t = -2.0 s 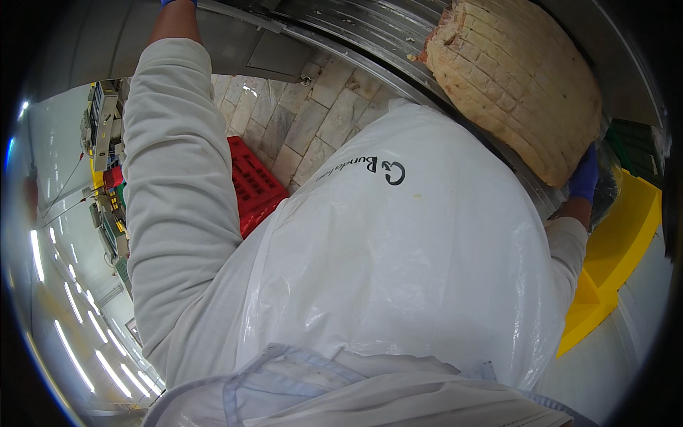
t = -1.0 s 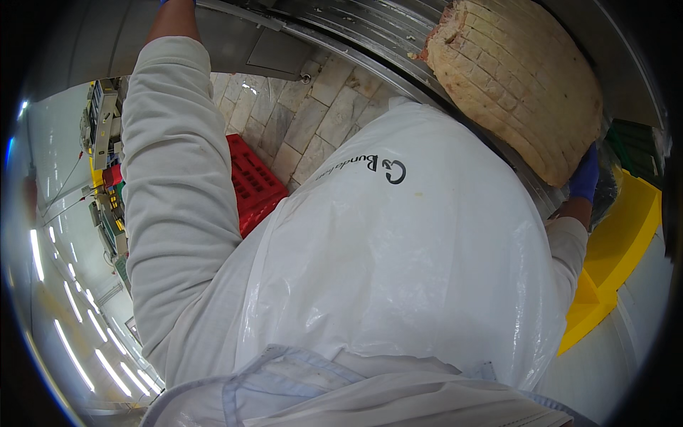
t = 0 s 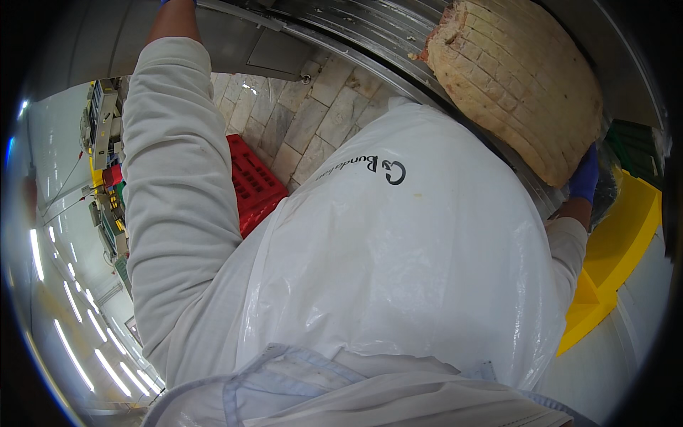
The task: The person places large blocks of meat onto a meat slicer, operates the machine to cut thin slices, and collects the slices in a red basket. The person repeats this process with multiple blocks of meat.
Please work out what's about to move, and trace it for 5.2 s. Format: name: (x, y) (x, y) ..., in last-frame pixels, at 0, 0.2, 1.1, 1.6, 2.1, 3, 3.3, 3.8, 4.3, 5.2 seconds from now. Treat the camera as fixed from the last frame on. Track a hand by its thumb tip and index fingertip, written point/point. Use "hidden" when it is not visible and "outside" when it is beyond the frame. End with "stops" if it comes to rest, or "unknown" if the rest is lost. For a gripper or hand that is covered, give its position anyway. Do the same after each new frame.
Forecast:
large skin-on pork slab: (516, 79) (516, 79) (516, 79) (516, 79) (516, 79) (516, 79) (516, 79) (516, 79) (517, 75) (553, 116)
left hand: outside outside outside outside outside outside outside (417, 32)/(413, 27) (442, 44)/(435, 44) (495, 105)/(479, 90)
right hand: (591, 143)/(581, 133) (591, 144)/(582, 133) (591, 144)/(581, 134) (591, 144)/(582, 135) (590, 145)/(583, 135) (592, 145)/(581, 143) (586, 138)/(575, 137) (580, 138)/(571, 134) (594, 128)/(583, 121) (609, 160)/(600, 155)

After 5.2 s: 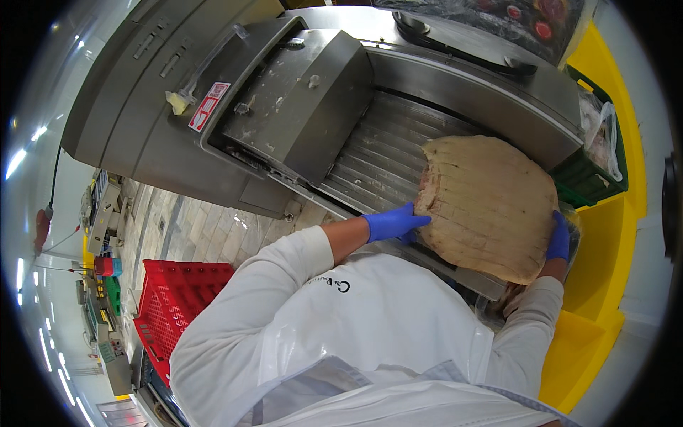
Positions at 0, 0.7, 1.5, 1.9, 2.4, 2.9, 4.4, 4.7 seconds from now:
large skin-on pork slab: (489, 206) (477, 233) (491, 203) (362, 149) (327, 121) (307, 136) (295, 120) (295, 120)
hinged steel meat pusher with claws: (302, 101) (302, 101) (302, 101) (302, 101) (302, 101) (314, 135) (330, 148) (346, 167)
small pork end strip: hidden hidden hidden hidden hidden (328, 138) (345, 120) (356, 119)
left hand: (429, 220)/(420, 210) (424, 208)/(415, 201) (375, 185)/(364, 127) (258, 132)/(271, 118) (288, 136)/(294, 134) (298, 141)/(284, 131) (363, 148)/(355, 129) (357, 145)/(355, 136)
right hand: (556, 212)/(549, 213) (541, 265)/(536, 257) (590, 290)/(586, 270) (580, 169)/(569, 148) (331, 56)/(349, 45) (355, 93)/(367, 62) (385, 158)/(391, 128) (360, 152)/(373, 120)

